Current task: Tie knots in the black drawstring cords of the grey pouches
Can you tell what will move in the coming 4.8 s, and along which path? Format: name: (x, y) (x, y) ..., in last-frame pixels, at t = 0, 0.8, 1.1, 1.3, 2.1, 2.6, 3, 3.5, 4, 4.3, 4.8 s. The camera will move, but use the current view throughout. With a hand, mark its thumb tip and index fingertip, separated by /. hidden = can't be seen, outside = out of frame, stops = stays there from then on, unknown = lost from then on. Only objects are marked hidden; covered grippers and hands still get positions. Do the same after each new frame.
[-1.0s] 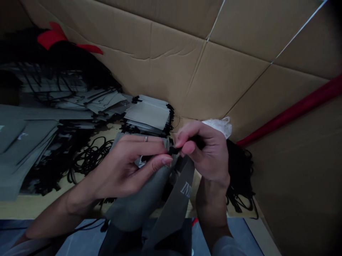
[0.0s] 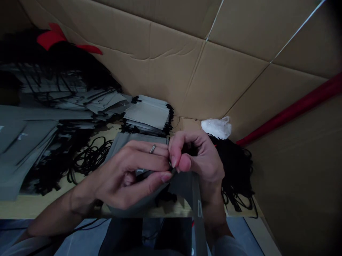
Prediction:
grey INTEX drawstring pouch: (147, 196) (141, 199) (143, 199) (143, 194) (130, 189) (132, 194) (141, 190) (135, 192) (135, 194) stops
grey INTEX drawstring pouch: (198, 210) (202, 211) (212, 217) (196, 197) (162, 191) (153, 197) (161, 196) (163, 194) (165, 191) (161, 184) (160, 189)
right hand: (185, 160)/(173, 166) (194, 141)/(177, 162) (194, 139)/(181, 165) (192, 147)/(173, 129) (158, 147)/(171, 150) (158, 143)/(166, 156) (167, 141)/(170, 141) (160, 142)/(170, 142) (164, 138)/(168, 139) (165, 136)/(164, 140) (156, 141)/(167, 146)

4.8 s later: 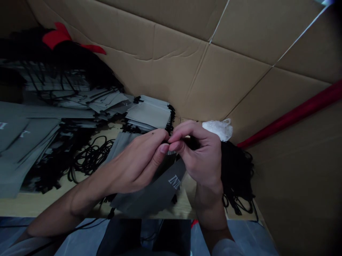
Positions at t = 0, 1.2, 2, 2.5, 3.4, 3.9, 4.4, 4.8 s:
grey INTEX drawstring pouch: (134, 196) (141, 193) (133, 196) (143, 193) (144, 186) (144, 180) (136, 185) (136, 189)
grey INTEX drawstring pouch: (161, 191) (176, 205) (158, 195) (181, 200) (175, 193) (177, 197) (159, 190) (161, 202)
left hand: (169, 146)/(166, 157) (171, 150)/(168, 156) (169, 151)/(167, 163) (176, 153)/(168, 163) (171, 138)/(167, 156) (169, 135)/(164, 154) (174, 147)/(176, 160) (175, 148)/(173, 166)
right hand: (158, 143)/(169, 147) (160, 158)/(171, 144) (158, 147)/(168, 153) (171, 145)/(167, 136) (166, 145)/(171, 133) (175, 143)/(179, 133) (227, 155)/(182, 97) (212, 148)/(174, 102)

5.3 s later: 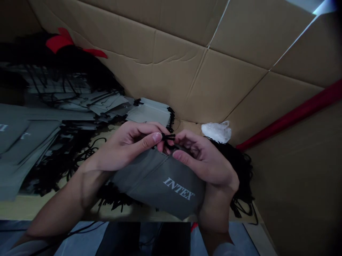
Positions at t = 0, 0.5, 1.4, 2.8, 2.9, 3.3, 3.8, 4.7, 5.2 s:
grey INTEX drawstring pouch: (136, 174) (137, 178) (144, 182) (140, 186) (140, 187) (137, 186) (141, 188) (143, 182) (138, 194)
grey INTEX drawstring pouch: (171, 186) (179, 176) (174, 171) (177, 180) (177, 180) (171, 183) (177, 184) (173, 174) (172, 189)
left hand: (167, 136)/(159, 155) (163, 138)/(155, 154) (168, 141)/(165, 154) (162, 159)/(161, 161) (163, 160)/(163, 162) (164, 159)/(160, 157) (162, 159)/(166, 158) (170, 154)/(159, 167) (171, 160)/(160, 178)
right hand: (169, 157)/(174, 148) (179, 151)/(179, 148) (173, 145)/(177, 146) (169, 158)/(168, 158) (169, 158)/(167, 159) (169, 157)/(169, 158) (170, 154)/(169, 153) (173, 153)/(177, 140) (163, 174)/(172, 159)

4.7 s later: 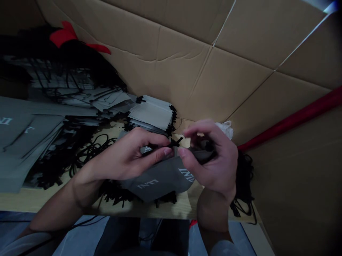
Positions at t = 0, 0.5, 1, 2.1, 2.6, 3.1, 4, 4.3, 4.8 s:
grey INTEX drawstring pouch: (145, 179) (141, 190) (139, 191) (133, 192) (140, 182) (138, 183) (138, 177) (137, 180) (137, 183)
grey INTEX drawstring pouch: (175, 172) (174, 187) (177, 196) (168, 188) (178, 185) (171, 184) (173, 181) (172, 180) (171, 193)
left hand: (173, 152)/(161, 165) (174, 158)/(163, 175) (169, 156)/(163, 172) (173, 155)/(157, 167) (169, 149)/(163, 166) (172, 155)/(163, 168) (174, 146)/(159, 163) (175, 148)/(168, 155) (171, 148)/(166, 158)
right hand: (176, 151)/(181, 138) (166, 171)/(175, 157) (165, 180)/(171, 148) (164, 163)/(171, 152) (166, 164)/(174, 140) (160, 166)/(171, 152) (167, 154)/(174, 137) (170, 146)/(171, 143) (169, 153)/(181, 149)

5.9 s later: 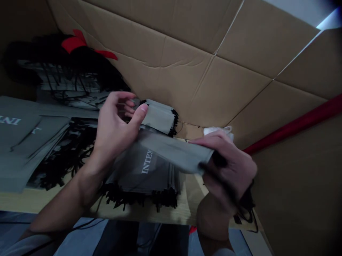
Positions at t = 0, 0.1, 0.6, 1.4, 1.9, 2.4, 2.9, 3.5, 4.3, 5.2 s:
grey INTEX drawstring pouch: (176, 151) (163, 173) (162, 192) (161, 180) (159, 185) (161, 187) (160, 185) (162, 183) (165, 183) (161, 182)
left hand: (152, 105)/(141, 103) (157, 107)/(157, 115) (178, 147)/(175, 147) (179, 147)/(172, 164) (178, 151)/(178, 152) (170, 161)/(172, 164) (173, 158)/(175, 161) (174, 152)/(176, 158) (171, 167)/(182, 166) (170, 153)/(167, 160)
right hand: (195, 145)/(186, 145) (189, 148)/(193, 163) (165, 170)/(188, 179) (183, 149)/(182, 150) (184, 150)/(182, 153) (179, 158)/(176, 161) (181, 157)/(183, 160) (182, 154)/(183, 156) (181, 149)/(181, 150) (180, 150)/(177, 155)

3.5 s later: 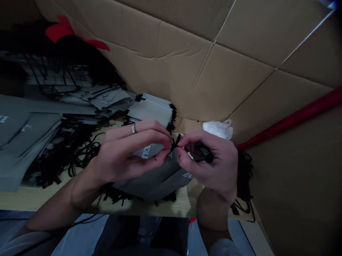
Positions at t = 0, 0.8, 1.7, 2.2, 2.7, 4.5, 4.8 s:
left hand: (170, 147)/(171, 153) (166, 162)/(178, 161) (166, 148)/(162, 155) (170, 152)/(144, 160) (167, 158)/(160, 165) (158, 169)/(175, 166) unknown
right hand: (179, 149)/(180, 151) (178, 144)/(178, 144) (176, 144)/(173, 149) (172, 151)/(176, 156) (170, 140)/(174, 148) (177, 136)/(180, 144) (175, 137)/(177, 146)

